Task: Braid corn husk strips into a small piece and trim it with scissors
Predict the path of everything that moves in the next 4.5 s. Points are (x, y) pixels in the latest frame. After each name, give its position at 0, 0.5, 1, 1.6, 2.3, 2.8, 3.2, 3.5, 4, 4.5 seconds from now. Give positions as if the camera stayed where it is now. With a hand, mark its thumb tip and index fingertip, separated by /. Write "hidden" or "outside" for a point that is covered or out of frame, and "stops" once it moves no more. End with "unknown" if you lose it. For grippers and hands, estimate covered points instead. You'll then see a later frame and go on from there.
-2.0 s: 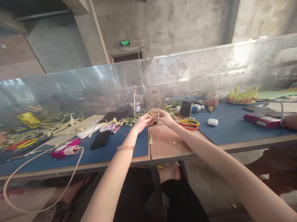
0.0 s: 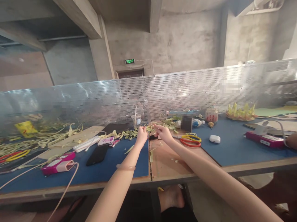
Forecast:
right hand: (154, 128)/(153, 126) (155, 127)/(154, 124) (159, 136)/(153, 125) (158, 135)/(152, 125) (155, 129)/(154, 125) (154, 130)/(153, 129) (155, 129)/(157, 129) (147, 138)/(150, 141) (147, 141)/(150, 146) (152, 133)/(153, 132)

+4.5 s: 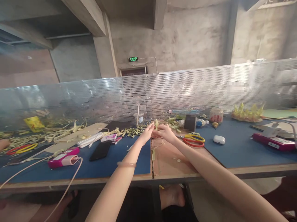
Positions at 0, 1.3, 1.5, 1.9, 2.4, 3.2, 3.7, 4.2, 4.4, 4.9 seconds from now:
left hand: (155, 125)/(156, 123) (156, 128)/(156, 128) (156, 128)/(156, 129) (154, 126)/(155, 127) (155, 127)/(157, 129) (158, 132)/(158, 133) (154, 128)/(156, 128) (157, 131)/(158, 130) (157, 130)/(157, 130) (153, 127)/(155, 127)
right hand: (154, 131)/(155, 130) (155, 130)/(155, 132) (156, 129)/(156, 133) (155, 130)/(155, 133) (156, 129)/(155, 127) (162, 129)/(159, 129) (159, 131)/(159, 128) (160, 131)/(160, 132) stops

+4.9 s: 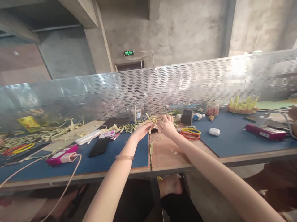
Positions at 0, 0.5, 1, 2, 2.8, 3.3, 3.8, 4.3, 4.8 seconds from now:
left hand: (150, 122)/(152, 122) (152, 124)/(153, 122) (150, 122)/(152, 122) (148, 120)/(150, 119) (153, 122)/(153, 123) (153, 121)/(152, 123) (155, 125)/(153, 125) (156, 125)/(155, 126) (156, 127)/(156, 127)
right hand: (158, 124)/(157, 124) (154, 128)/(152, 129) (155, 128)/(152, 129) (156, 125)/(153, 122) (154, 125)/(154, 124) (153, 125)/(154, 125) (155, 123)/(155, 123) (157, 120)/(157, 118) (157, 122)/(157, 124)

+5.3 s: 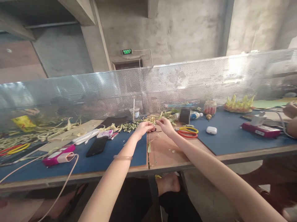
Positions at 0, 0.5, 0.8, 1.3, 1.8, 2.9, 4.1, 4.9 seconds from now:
left hand: (155, 126)/(154, 126) (152, 121)/(154, 124) (153, 122)/(153, 122) (151, 122)/(152, 124) (151, 122)/(152, 122) (151, 122)/(152, 121) stops
right hand: (156, 120)/(157, 122) (156, 120)/(156, 121) (154, 121)/(154, 123) (152, 125)/(153, 127) (152, 126)/(152, 127) (152, 122)/(150, 124) (155, 120)/(156, 121) (156, 119)/(155, 121)

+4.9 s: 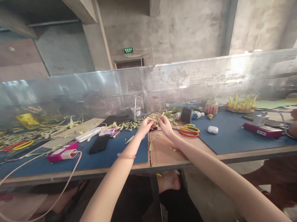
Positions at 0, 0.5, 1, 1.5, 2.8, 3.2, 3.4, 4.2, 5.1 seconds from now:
right hand: (157, 118)/(156, 120) (157, 120)/(156, 121) (158, 120)/(157, 121) (157, 120)/(156, 121) (156, 120)/(155, 122) (155, 123)/(154, 123) (155, 123)/(154, 123) (154, 124)/(154, 123) (156, 121)/(156, 123)

